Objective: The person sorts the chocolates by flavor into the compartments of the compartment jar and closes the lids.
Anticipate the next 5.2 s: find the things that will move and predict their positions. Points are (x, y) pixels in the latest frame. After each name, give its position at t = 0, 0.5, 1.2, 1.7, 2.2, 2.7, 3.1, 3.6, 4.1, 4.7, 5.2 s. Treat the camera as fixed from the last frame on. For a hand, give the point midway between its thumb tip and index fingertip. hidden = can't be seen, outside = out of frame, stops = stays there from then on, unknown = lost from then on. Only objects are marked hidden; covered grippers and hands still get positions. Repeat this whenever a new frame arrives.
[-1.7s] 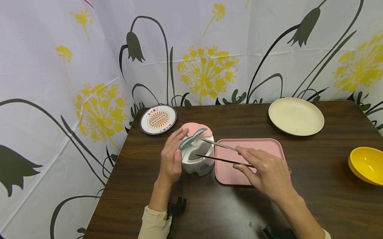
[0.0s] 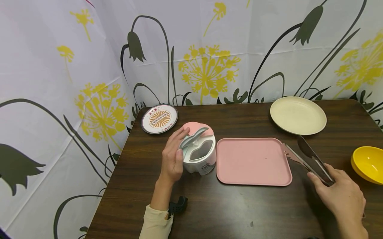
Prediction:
metal tongs: (319, 171) (324, 176) (325, 178) stops
gray flip lid of the compartment jar: (193, 137) (193, 137) (193, 137) (193, 137) (193, 137) (193, 137) (193, 137) (192, 138) (194, 140) (199, 147) hidden
right hand: (307, 168) (314, 171) (314, 171) (315, 171) (314, 157) (250, 149) (216, 142) (198, 135) (198, 135) (203, 141) unknown

